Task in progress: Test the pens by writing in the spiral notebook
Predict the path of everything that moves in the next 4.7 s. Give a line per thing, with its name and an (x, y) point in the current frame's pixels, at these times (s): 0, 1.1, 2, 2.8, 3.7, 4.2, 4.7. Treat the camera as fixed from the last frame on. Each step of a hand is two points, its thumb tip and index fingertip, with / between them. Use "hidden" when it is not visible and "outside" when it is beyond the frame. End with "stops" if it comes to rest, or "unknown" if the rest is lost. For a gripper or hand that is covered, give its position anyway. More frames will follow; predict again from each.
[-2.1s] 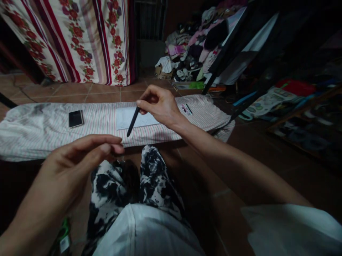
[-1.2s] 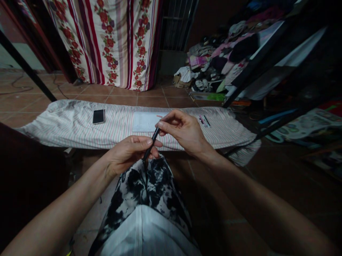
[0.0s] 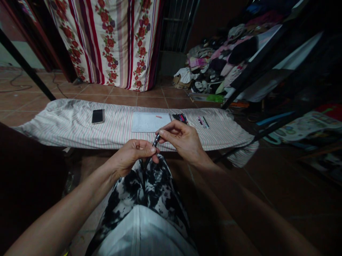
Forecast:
left hand: (159, 149)/(156, 157) (161, 153)/(159, 161) (154, 154)/(154, 163) (152, 154)/(155, 161) (152, 158)/(153, 163) (152, 159)/(154, 164) (154, 159)/(154, 164)
right hand: (157, 132)/(163, 134) (160, 138)/(163, 140) (161, 141)/(159, 141) (166, 143)/(160, 144) (163, 145)/(162, 150) (163, 148)/(163, 149) (163, 150)/(167, 152)

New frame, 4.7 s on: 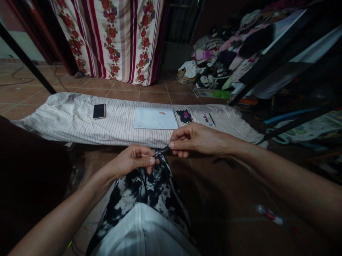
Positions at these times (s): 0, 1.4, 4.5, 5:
black pen: (158, 154) (152, 149) (163, 152) (162, 149)
left hand: (159, 161)/(158, 165) (154, 154)/(156, 158) unknown
right hand: (169, 150)/(173, 153) (162, 136)/(160, 136) (165, 144)/(170, 139) (165, 138)/(170, 135)

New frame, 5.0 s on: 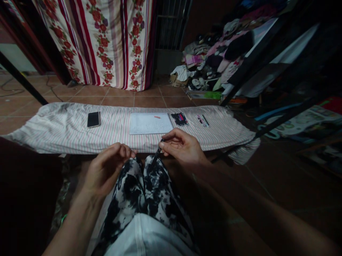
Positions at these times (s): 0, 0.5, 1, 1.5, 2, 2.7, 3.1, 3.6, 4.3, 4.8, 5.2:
black pen: (157, 156) (152, 161) (152, 165) (139, 166) (145, 163) (151, 164) (154, 166) (153, 162) (150, 158) (149, 154) (150, 149)
left hand: (121, 147)/(120, 158) (150, 155)/(160, 161) (153, 163)/(160, 163) (142, 164)/(148, 163) (148, 160)/(153, 161) (153, 162)/(159, 163) (157, 159)/(159, 171) (157, 158)/(160, 161) (155, 156)/(155, 158) (155, 154)/(153, 157) (155, 150)/(154, 153)
right hand: (158, 144)/(164, 141) (155, 145)/(161, 141) (154, 150)/(160, 145) (138, 150)/(147, 145) (145, 148)/(151, 143) (151, 150)/(155, 145) (154, 151)/(159, 147) (151, 149)/(157, 143) (148, 147)/(154, 142) (151, 141)/(156, 140) (152, 137)/(156, 135)

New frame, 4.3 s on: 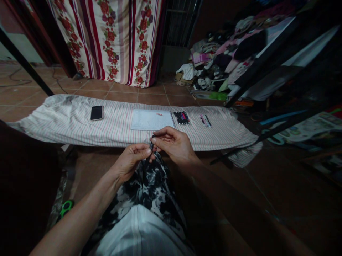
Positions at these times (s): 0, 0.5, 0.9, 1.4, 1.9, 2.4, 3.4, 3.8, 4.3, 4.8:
black pen: (150, 151) (149, 148) (150, 143) (149, 144) (150, 143) (151, 145) (148, 139) (146, 135) stops
left hand: (154, 150)/(155, 153) (154, 148)/(153, 151) (155, 144)/(154, 148) (156, 144)/(152, 147) (157, 144)/(153, 147) (156, 146)/(156, 146) (152, 139)/(154, 133) (151, 135)/(152, 129) (151, 134)/(144, 122) (150, 136)/(146, 121)
right hand: (148, 141)/(154, 137) (151, 135)/(157, 135) (153, 131)/(157, 131) (151, 130)/(157, 132) (153, 131)/(157, 133) (158, 136)/(157, 132) (154, 128)/(150, 124) (154, 122)/(147, 121) stops

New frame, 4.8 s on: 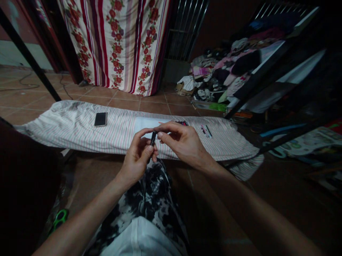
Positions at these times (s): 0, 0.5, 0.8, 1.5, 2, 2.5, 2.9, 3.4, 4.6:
black pen: (151, 145) (149, 144) (150, 143) (149, 144) (149, 144) (147, 144) (147, 142) (144, 142) (138, 124)
left hand: (156, 146)/(152, 131) (153, 144)/(151, 129) (157, 144)/(149, 128) (154, 145)/(149, 129) (154, 146)/(150, 131) (152, 144)/(147, 128) (151, 143)/(147, 128) (149, 142)/(145, 127) (141, 122)/(137, 118)
right hand: (160, 133)/(152, 131) (158, 133)/(150, 129) (156, 131)/(148, 128) (155, 131)/(150, 128) (156, 134)/(149, 131) (152, 134)/(146, 128) (153, 130)/(147, 128) (151, 132)/(147, 125) (166, 127)/(163, 126)

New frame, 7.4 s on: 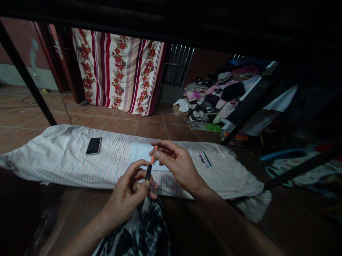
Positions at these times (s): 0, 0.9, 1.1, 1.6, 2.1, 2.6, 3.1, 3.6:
black pen: (148, 180) (147, 180) (147, 181) (144, 172) (144, 174) (141, 175) (139, 175) (141, 171)
orange pen cap: (153, 155) (154, 159) (152, 159) (150, 153) (148, 153) (146, 156) stops
left hand: (151, 180)/(149, 165) (150, 180)/(149, 166) (151, 181)/(148, 167) (149, 174)/(143, 163) (147, 174)/(145, 159) (144, 176)/(145, 162) (143, 173)/(143, 162) (146, 166)/(148, 161)
right hand: (153, 153)/(151, 146) (151, 158)/(150, 151) (150, 159)/(150, 152) (148, 152)/(148, 145) (146, 152)/(147, 146) (146, 155)/(144, 148) stops

